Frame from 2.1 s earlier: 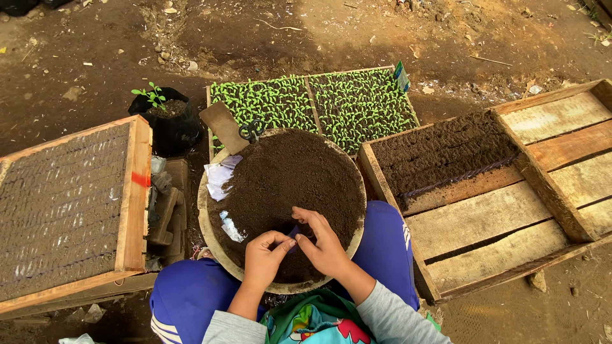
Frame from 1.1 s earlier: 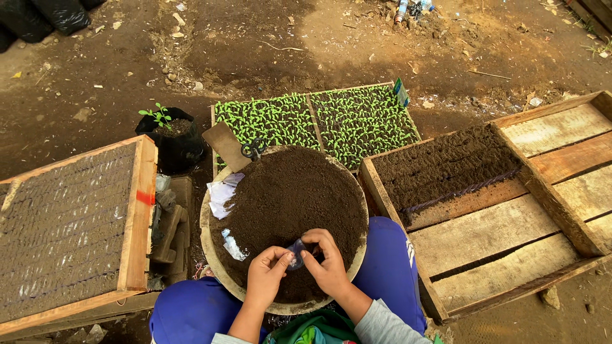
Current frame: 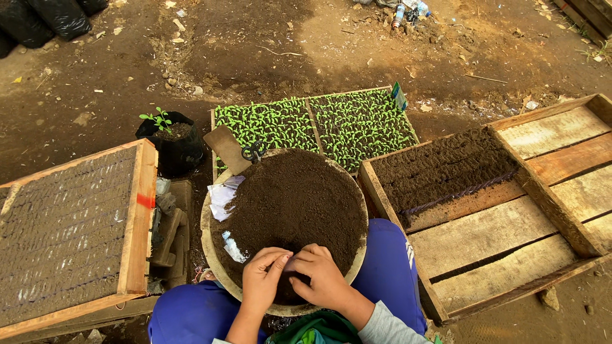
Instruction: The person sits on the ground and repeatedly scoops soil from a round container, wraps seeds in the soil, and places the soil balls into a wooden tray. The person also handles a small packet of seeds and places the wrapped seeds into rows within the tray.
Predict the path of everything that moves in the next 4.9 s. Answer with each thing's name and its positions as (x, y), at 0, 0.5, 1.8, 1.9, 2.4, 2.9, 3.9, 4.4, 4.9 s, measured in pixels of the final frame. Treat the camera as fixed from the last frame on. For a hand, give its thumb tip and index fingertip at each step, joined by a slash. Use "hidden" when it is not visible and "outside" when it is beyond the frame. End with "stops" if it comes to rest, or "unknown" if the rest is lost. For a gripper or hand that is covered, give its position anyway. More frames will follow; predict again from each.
small plastic seedling bag: (290, 263) (280, 233) (295, 225) (297, 224) (291, 224) (288, 220) (286, 218) (328, 221) (419, 216)
left hand: (286, 256)/(292, 254) (271, 235)/(272, 229) (286, 217)/(288, 216) (288, 216)/(290, 215) (289, 224)/(289, 218) (285, 221)/(288, 215) (280, 221)/(285, 219) (285, 217)/(284, 210) (273, 218)/(274, 206)
right hand: (293, 280)/(283, 268) (294, 273)/(284, 249) (334, 181)/(314, 179) (325, 171)/(304, 170) (292, 175)/(287, 185) (301, 215)/(300, 203) (299, 227)/(295, 203) (322, 228)/(324, 209) (415, 219)/(421, 215)

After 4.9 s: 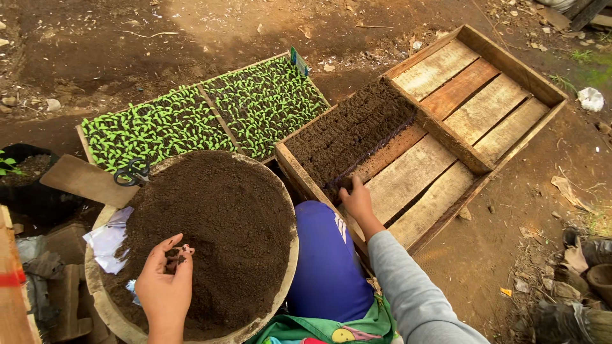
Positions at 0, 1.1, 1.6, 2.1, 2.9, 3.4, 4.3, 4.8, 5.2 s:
small plastic seedling bag: (345, 185) (334, 192) stops
small plastic seedling bag: hidden hidden hidden (226, 247) (224, 260) (231, 255) (233, 256) (234, 264) (220, 262)
left hand: (182, 252)/(179, 237) (127, 264)/(118, 248) (140, 266)/(137, 249) (229, 260)/(232, 247) (223, 254)/(226, 270) (224, 257)/(223, 253) (230, 259)/(233, 261) (229, 259)/(232, 251) (214, 266)/(214, 256)
right hand: (342, 189)/(347, 184) (186, 304)/(167, 295) (226, 316)/(215, 302) (237, 243)/(236, 247) (229, 260)/(233, 266) (239, 247)/(240, 256) (245, 257)/(242, 254) (241, 285)/(236, 282) (234, 302)/(226, 266)

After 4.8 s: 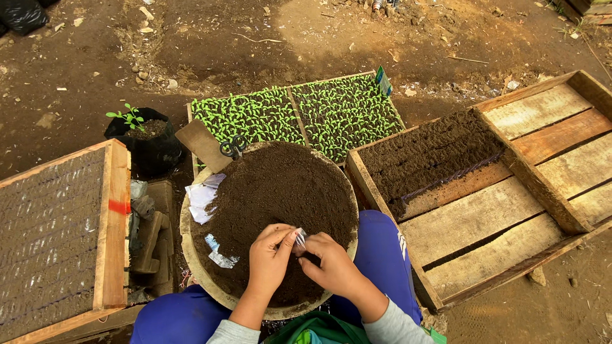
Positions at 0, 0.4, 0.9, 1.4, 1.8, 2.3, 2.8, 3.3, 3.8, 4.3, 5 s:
small plastic seedling bag: (299, 241) (286, 237) (272, 229) (286, 233) (283, 229) (280, 225) (278, 228) (278, 223) (385, 194) (403, 196) hidden
left hand: (296, 234)/(299, 229) (279, 239)/(281, 230) (258, 225)/(261, 231) (277, 228)/(278, 221) (282, 230)/(281, 225) (276, 232)/(274, 218) (273, 228)/(273, 221) (275, 229)/(275, 225) (278, 225)/(275, 206) (276, 215)/(271, 197) (227, 212)/(224, 195)
right hand: (301, 261)/(298, 256) (291, 275)/(291, 241) (305, 211)/(318, 197) (301, 164)/(284, 168) (281, 183)/(274, 189) (286, 207)/(287, 192) (291, 177)/(287, 176) (288, 244)/(278, 206) (374, 203)/(379, 185) (403, 199)/(411, 194) (249, 271)/(243, 257)

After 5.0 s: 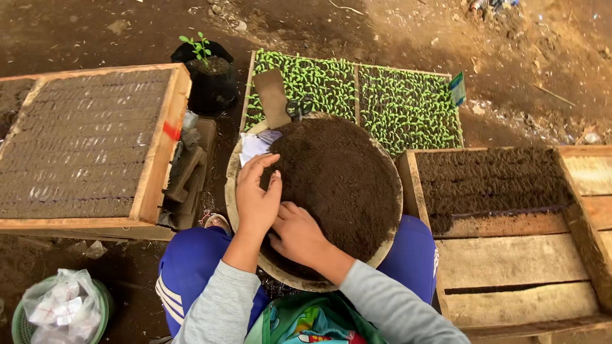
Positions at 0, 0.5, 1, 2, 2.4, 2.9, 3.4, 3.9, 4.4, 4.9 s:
small plastic seedling bag: hidden hidden (340, 204) (330, 222) (335, 223) (335, 223) (337, 222) (326, 222) (306, 205) (322, 210)
left hand: (274, 173)/(277, 156) (275, 175)/(281, 159) (330, 211)/(337, 205) (327, 209)/(329, 217) (333, 215)/(334, 218) (336, 222)/(332, 220) (336, 224)/(336, 220) (337, 222)/(331, 211) (295, 202)/(293, 206) (315, 202)/(317, 201)
right hand: (273, 235)/(271, 220) (287, 255)/(287, 244) (349, 210)/(350, 209) (342, 212)/(334, 223) (348, 212)/(342, 223) (350, 217)/(346, 226) (344, 225)/(341, 226) (329, 242)/(327, 234) (345, 179)/(346, 163) (346, 151)/(332, 151)

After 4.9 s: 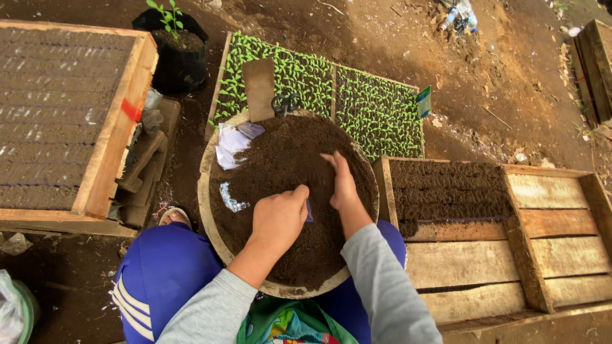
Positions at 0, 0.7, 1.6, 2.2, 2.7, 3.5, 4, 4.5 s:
small plastic seedling bag: (308, 211) (322, 221) (312, 213) (306, 208) (322, 221) (428, 223) hidden hidden
left hand: (300, 203)/(302, 202) (314, 216)/(317, 208) (310, 208)/(312, 202) (307, 208)/(308, 200) (313, 216)/(319, 210) (301, 196)/(298, 191) (291, 184)/(290, 169) (256, 168)/(256, 154)
right hand: (333, 152)/(317, 151) (355, 161)/(339, 153) (316, 203)/(315, 197) (336, 194)/(334, 190) (314, 231)/(321, 205) (423, 226)/(423, 226) (423, 222)/(428, 220) (247, 227)/(240, 205)

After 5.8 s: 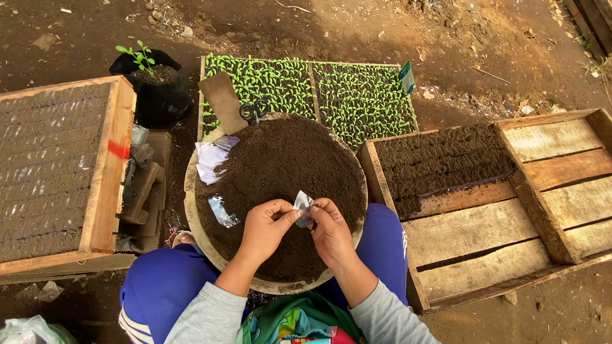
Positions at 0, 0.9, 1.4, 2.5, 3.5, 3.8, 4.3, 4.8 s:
small plastic seedling bag: (303, 208) (304, 220) (301, 221) (293, 212) (291, 208) (287, 206) (285, 209) (281, 206)
left hand: (298, 210)/(300, 212) (301, 224)/(295, 224) (300, 210)/(300, 213) (280, 208)/(282, 207) (289, 205)/(287, 198) (286, 204)/(282, 199) (283, 205)/(286, 198) (281, 202)/(284, 198)
right hand: (310, 208)/(314, 205) (314, 218)/(300, 219) (302, 234)/(295, 224) (328, 215)/(337, 198) (302, 150)/(291, 154) (294, 155)/(291, 166) (300, 185)/(299, 172) (317, 162)/(307, 165)

